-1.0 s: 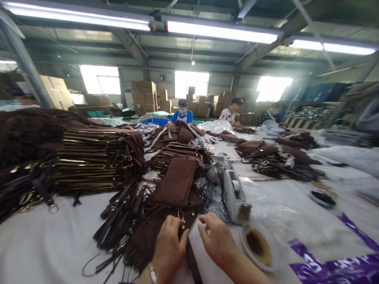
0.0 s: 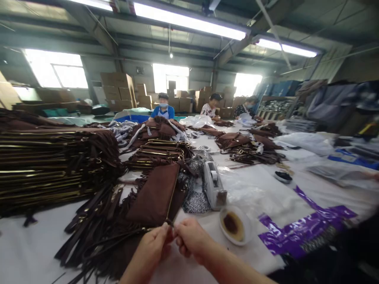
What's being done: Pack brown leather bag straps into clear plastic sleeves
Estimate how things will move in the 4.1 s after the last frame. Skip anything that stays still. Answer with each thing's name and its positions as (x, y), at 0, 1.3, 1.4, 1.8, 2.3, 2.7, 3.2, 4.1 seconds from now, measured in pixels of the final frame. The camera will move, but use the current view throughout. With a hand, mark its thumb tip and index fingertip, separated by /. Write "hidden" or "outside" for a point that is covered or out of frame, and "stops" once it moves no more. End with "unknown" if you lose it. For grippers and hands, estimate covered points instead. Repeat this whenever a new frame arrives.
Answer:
brown leather pouch with wrist strap: (154, 194) (154, 193) (153, 193) (154, 193) (151, 197) (149, 200) stops
short clear plastic sleeve: hidden hidden (242, 191) (248, 196) (186, 228) (178, 232) (179, 244) (171, 242)
left hand: (172, 225)/(175, 242) (173, 225)/(171, 219) (173, 225)/(171, 219) (174, 225)/(172, 221) (167, 227)/(169, 230) (170, 230)/(175, 234) (163, 226)/(168, 224) (163, 228)/(166, 228)

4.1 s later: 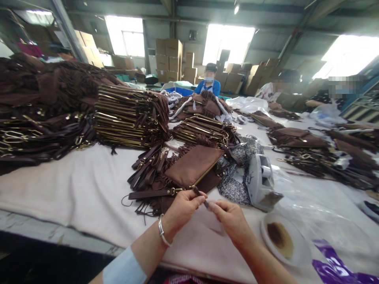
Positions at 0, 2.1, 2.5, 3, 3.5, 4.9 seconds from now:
brown leather pouch with wrist strap: (194, 166) (195, 174) stops
short clear plastic sleeve: (210, 211) (192, 211) (197, 212) (193, 215) (195, 211) (193, 211)
left hand: (207, 197)/(207, 198) (199, 209)/(198, 215) (198, 208)/(197, 221) (196, 214)/(197, 227) (194, 213)/(197, 225) (192, 215)/(194, 224)

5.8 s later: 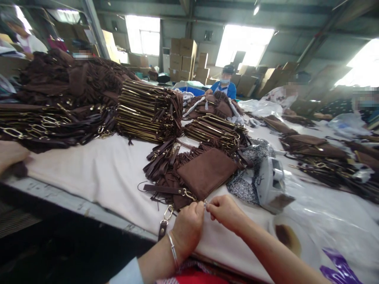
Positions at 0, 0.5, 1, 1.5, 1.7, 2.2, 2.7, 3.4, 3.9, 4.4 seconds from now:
brown leather pouch with wrist strap: (207, 173) (209, 173) (210, 172) (209, 172) (209, 171) (208, 174) (207, 173) (210, 176) (211, 155) (212, 137)
short clear plastic sleeve: (205, 205) (203, 208) (204, 206) (203, 202) (202, 202) (210, 206) (210, 204) (226, 174) stops
left hand: (198, 212)/(203, 211) (205, 207)/(205, 218) (205, 207)/(206, 212) (206, 207)/(205, 215) (207, 207)/(206, 216) (216, 209)/(213, 224) (212, 208)/(210, 218) (193, 201)/(191, 201) unknown
right hand: (208, 207)/(211, 218) (209, 208)/(209, 217) (209, 202)/(210, 212) (209, 203)/(208, 208) (205, 203)/(206, 207) (216, 205)/(213, 215) (210, 202)/(207, 204) (222, 196)/(214, 199) unknown

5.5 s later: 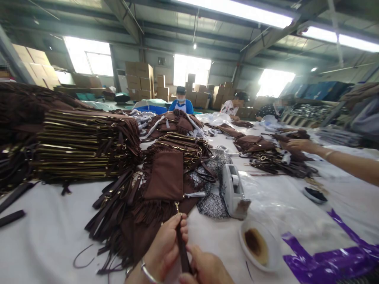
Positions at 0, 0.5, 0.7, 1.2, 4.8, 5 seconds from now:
brown leather pouch with wrist strap: (166, 175) (163, 177) (162, 177) (161, 179) (159, 179) (156, 182)
left hand: (181, 214)/(184, 216) (183, 217)/(183, 219) (183, 218)/(182, 220) (183, 220)/(182, 221) (177, 198)/(182, 199) (183, 219)/(182, 215)
right hand: (186, 271)/(184, 254) (213, 192)/(212, 196) (214, 191)/(212, 196) (218, 199)/(217, 201) unknown

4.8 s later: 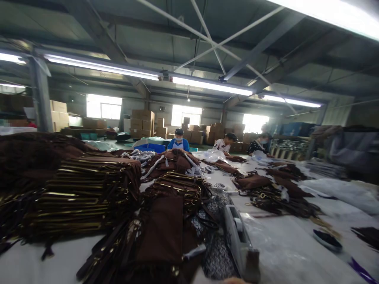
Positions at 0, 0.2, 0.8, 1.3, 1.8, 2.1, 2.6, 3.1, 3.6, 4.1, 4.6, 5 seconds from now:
brown leather pouch with wrist strap: (163, 229) (161, 232) (167, 237) (166, 238) (166, 235) (165, 236) (164, 237) (162, 237) (167, 234) (165, 237) (162, 237) (161, 239)
left hand: (182, 252)/(186, 254) (190, 281)/(188, 277) outside/(196, 277) outside/(193, 277) outside outside unknown

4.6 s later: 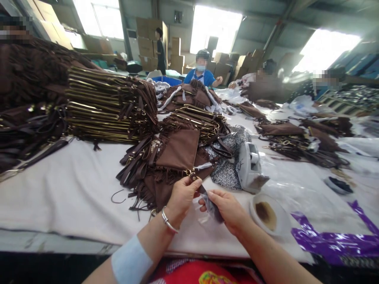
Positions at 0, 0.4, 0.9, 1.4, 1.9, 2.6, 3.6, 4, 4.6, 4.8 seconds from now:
long clear plastic sleeve: (208, 208) (205, 204) (205, 198) (192, 200) (206, 209) (200, 217) (198, 212) (204, 211) stops
left hand: (203, 180)/(200, 184) (199, 179)/(196, 181) (194, 178)/(196, 180) (183, 182)/(181, 172) (189, 191)/(195, 195) (184, 187)/(189, 190) (189, 176)/(187, 180) (194, 177)/(190, 180) (191, 173)/(191, 178) (189, 174)/(191, 179)
right hand: (206, 191)/(202, 198) (206, 194)/(202, 189) (198, 174)/(198, 179) (188, 179)/(189, 183) (193, 181)/(193, 185) (194, 212)/(192, 205) (192, 201)/(192, 201) unknown

